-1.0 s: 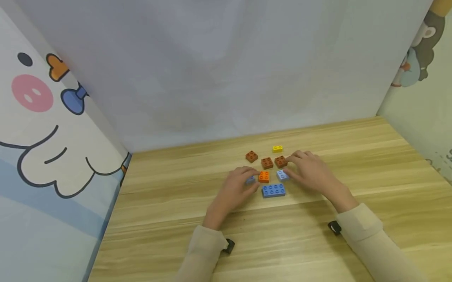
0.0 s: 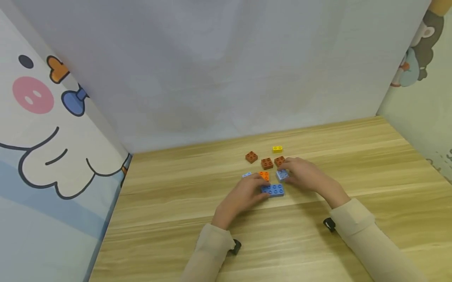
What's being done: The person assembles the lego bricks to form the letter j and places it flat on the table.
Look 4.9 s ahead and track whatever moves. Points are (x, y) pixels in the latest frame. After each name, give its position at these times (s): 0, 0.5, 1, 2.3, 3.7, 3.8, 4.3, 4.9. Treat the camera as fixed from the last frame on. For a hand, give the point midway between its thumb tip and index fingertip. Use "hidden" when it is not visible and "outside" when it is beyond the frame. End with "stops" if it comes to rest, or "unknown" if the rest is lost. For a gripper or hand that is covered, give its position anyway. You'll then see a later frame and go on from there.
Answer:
long blue lego brick: (273, 190) (269, 189) (263, 187) stops
light blue square lego brick: (282, 175) (281, 174) (274, 180) stops
light blue square lego brick: (248, 175) (248, 175) (248, 175) (248, 175) (249, 176) (250, 177) (251, 181) (250, 184)
left hand: (265, 187) (261, 186) (255, 185) (255, 184) (247, 173) unknown
right hand: (275, 174) (274, 172) (267, 178) (265, 182) stops

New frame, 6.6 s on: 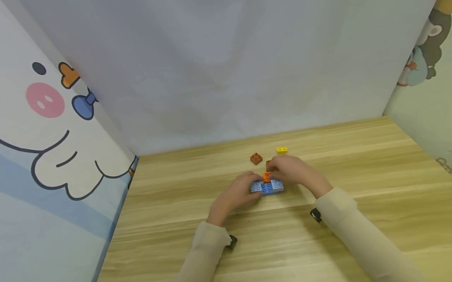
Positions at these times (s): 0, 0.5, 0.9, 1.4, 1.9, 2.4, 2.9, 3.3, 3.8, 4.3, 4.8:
orange square lego brick: (268, 177) (271, 173) (272, 172) (275, 171) (277, 175) (277, 181) stops
right hand: (263, 173) (265, 172) (266, 171) (270, 168) (272, 172) (272, 177) (273, 179) (272, 180) (272, 180) (271, 173) (278, 164)

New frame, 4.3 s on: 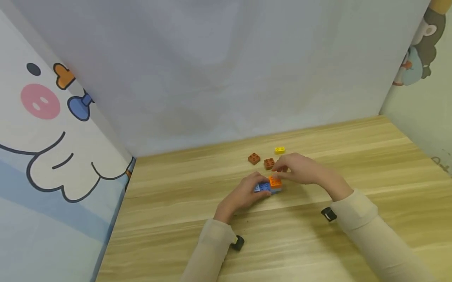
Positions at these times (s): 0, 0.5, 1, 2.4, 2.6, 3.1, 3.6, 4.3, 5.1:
brown square lego brick: hidden (282, 164) (283, 164) (281, 166) (279, 168) (275, 176) stops
right hand: (269, 173) (276, 164) (276, 162) (273, 166) (271, 168) (269, 176) stops

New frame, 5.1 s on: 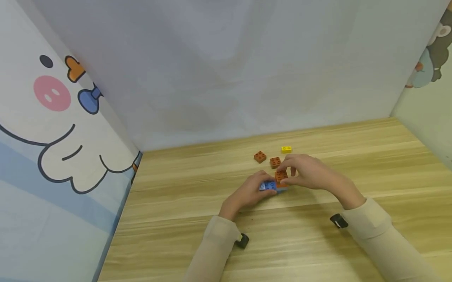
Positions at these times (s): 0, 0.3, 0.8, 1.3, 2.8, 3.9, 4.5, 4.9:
brown square lego brick: (275, 162) (275, 162) (275, 162) (275, 162) (278, 163) (281, 165) (282, 172) (281, 174)
right hand: (274, 176) (273, 174) (273, 164) (269, 160) (273, 163) (276, 166) (276, 172) (276, 173)

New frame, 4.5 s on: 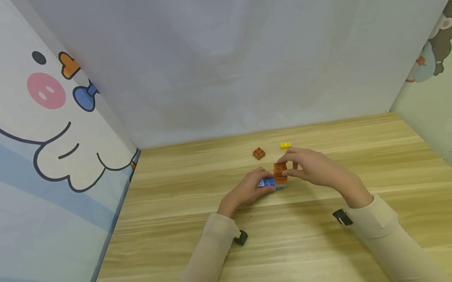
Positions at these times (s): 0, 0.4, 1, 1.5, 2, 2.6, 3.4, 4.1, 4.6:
right hand: (275, 169) (275, 170) (275, 170) (275, 170) (274, 167) (269, 154) (259, 151) (253, 152) (253, 152)

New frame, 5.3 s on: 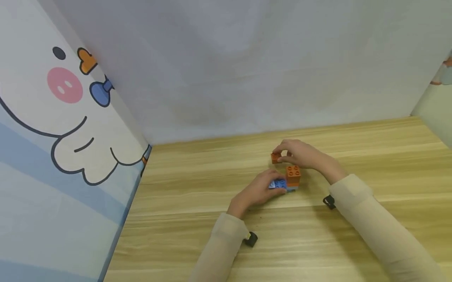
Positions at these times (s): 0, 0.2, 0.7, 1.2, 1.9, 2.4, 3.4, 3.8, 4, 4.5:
brown square lego brick: (276, 157) (279, 159) (285, 159) (290, 159) (293, 168) stops
left hand: (280, 181) (280, 182) (280, 183) (279, 182) (280, 183) (280, 182) (280, 183) (280, 183) (277, 183) (266, 183)
right hand: (270, 156) (273, 157) (279, 157) (283, 157) (287, 168) (287, 169) stops

